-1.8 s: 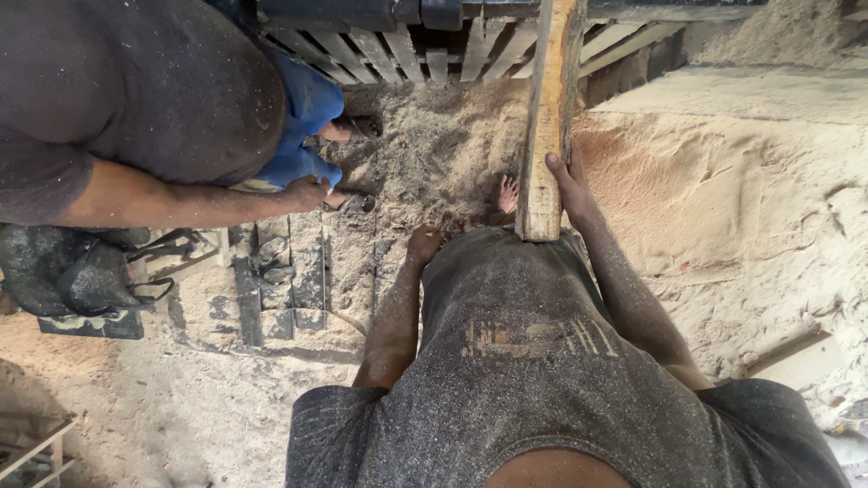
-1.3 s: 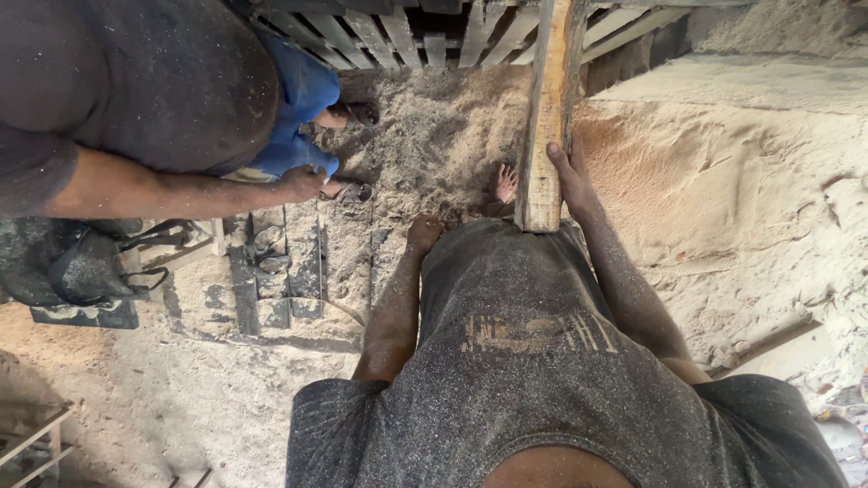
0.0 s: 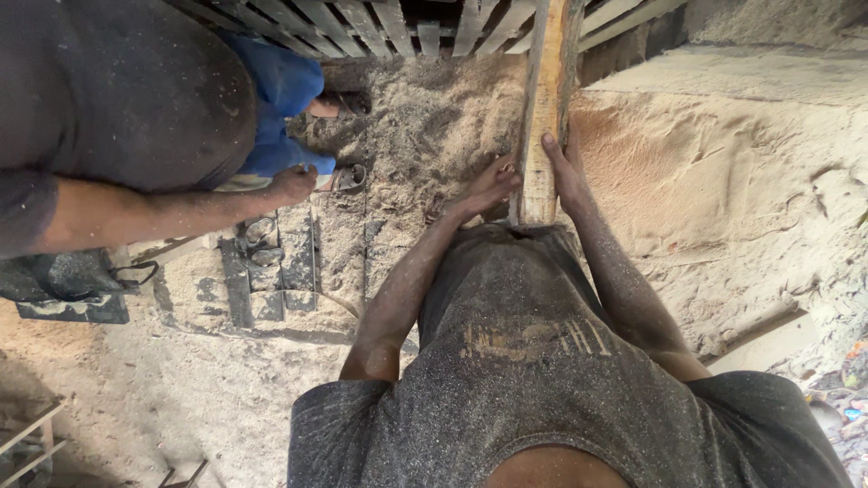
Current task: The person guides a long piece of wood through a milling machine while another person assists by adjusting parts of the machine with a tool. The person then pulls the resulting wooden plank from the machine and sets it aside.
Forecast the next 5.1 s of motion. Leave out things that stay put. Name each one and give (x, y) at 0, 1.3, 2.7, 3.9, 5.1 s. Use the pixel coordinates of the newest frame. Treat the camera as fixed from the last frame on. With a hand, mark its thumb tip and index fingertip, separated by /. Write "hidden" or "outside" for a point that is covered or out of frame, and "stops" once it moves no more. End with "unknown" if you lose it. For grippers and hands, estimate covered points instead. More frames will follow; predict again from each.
bark-edged yellowish timber: (547, 114) (521, 36) (522, 24) (516, 40) (518, 45)
left hand: (520, 178)/(513, 158) (502, 179)/(499, 167) (498, 171)/(494, 160) (501, 148)/(494, 132) (509, 173)/(506, 149)
right hand: (546, 136)/(567, 116) (510, 126)/(543, 99) (509, 118)/(540, 96) (507, 93)/(542, 67) (512, 129)/(551, 95)

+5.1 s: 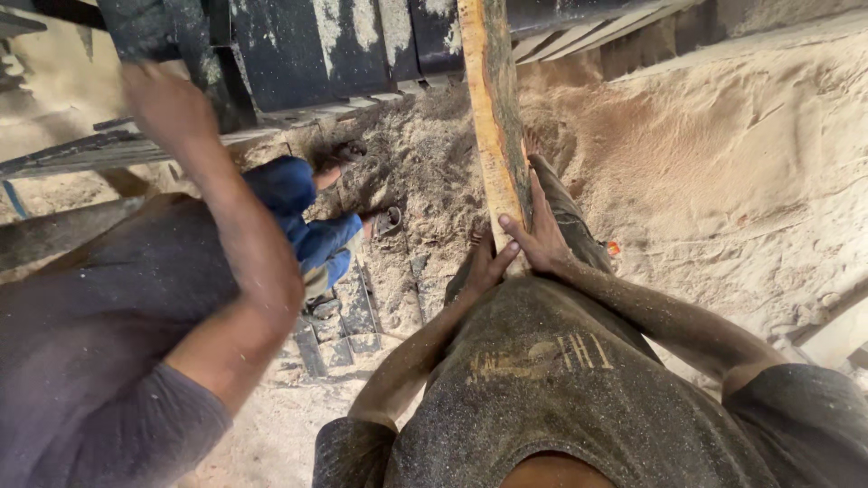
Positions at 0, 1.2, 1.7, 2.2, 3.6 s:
bark-edged yellowish timber: (495, 136) (492, 127) (495, 107) (492, 96) (495, 44)
left hand: (514, 245)/(509, 218) (510, 226)/(509, 212) (507, 202)/(501, 192) (497, 154)/(493, 150) (458, 119)/(493, 105)
right hand: (501, 219)/(537, 171) (499, 198)/(531, 149) (493, 168)/(529, 123) (490, 118)/(523, 81) (520, 57)/(524, 31)

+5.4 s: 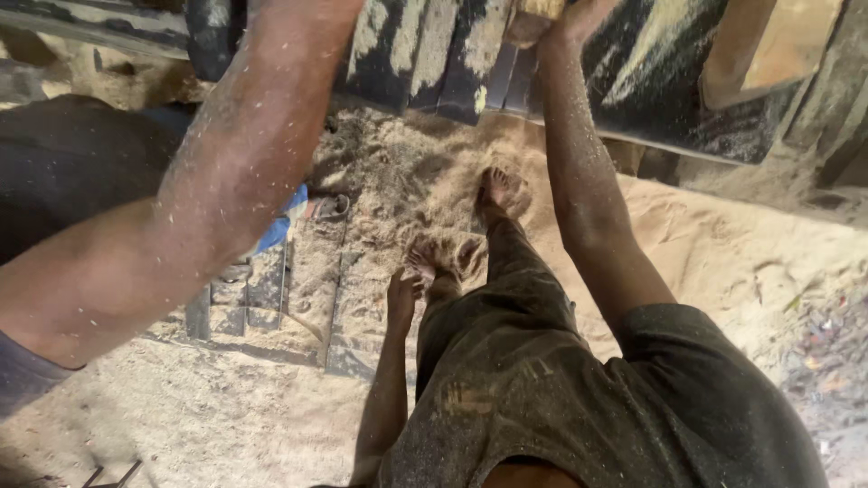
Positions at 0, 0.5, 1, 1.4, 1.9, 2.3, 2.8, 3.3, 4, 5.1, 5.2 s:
wide pale wooden plank: (768, 49) (768, 49) (768, 49) (731, 119) (567, 270) (514, 317) (470, 310) (469, 306) (437, 364) (445, 353) (448, 361)
left hand: (410, 269)/(404, 254) (411, 280)/(408, 267) (406, 285)/(405, 272) (409, 279)/(406, 272) (500, 251)/(490, 228) (468, 308)/(459, 274) (434, 373)/(429, 337) (438, 355)/(434, 327) (418, 368)/(416, 341) (428, 345)/(427, 316) (427, 330)/(429, 305)

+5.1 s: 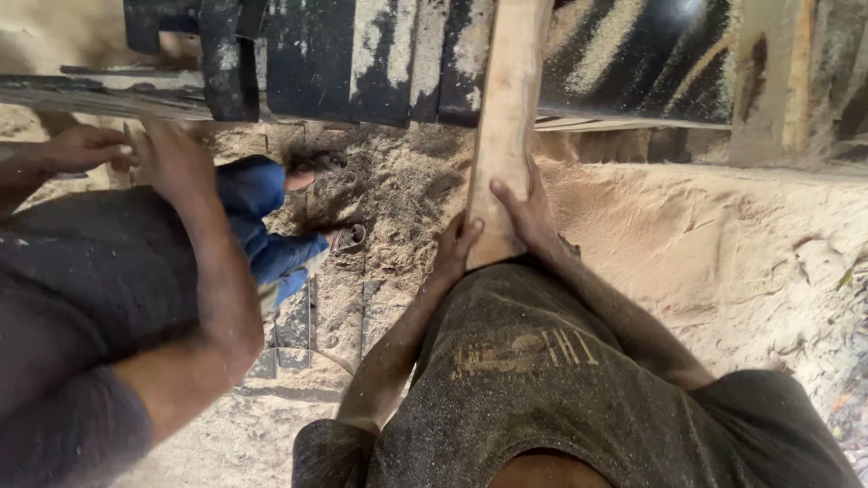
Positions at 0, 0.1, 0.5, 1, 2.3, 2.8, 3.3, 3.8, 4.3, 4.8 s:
wide pale wooden plank: (507, 130) (509, 120) (499, 124) (506, 113) (530, 15) hidden hidden hidden hidden hidden
thin bark-edged plank: (776, 81) (776, 81) (776, 81) (776, 81) (776, 81) (776, 81) (749, 67) (625, 114) (532, 185) (499, 230)
left hand: (481, 221)/(475, 209) (478, 203)/(475, 195) (476, 189)/(457, 171) (472, 210)/(465, 186) (507, 51)/(467, 5) (500, 77)/(458, 36) (460, 209)/(435, 181) (535, 211)/(519, 185) (533, 250)/(502, 217) (504, 330)/(479, 290)
right hand: (493, 182)/(531, 155) (494, 164)/(529, 136) (507, 138)/(524, 121) (543, 150)/(537, 129) outside unknown

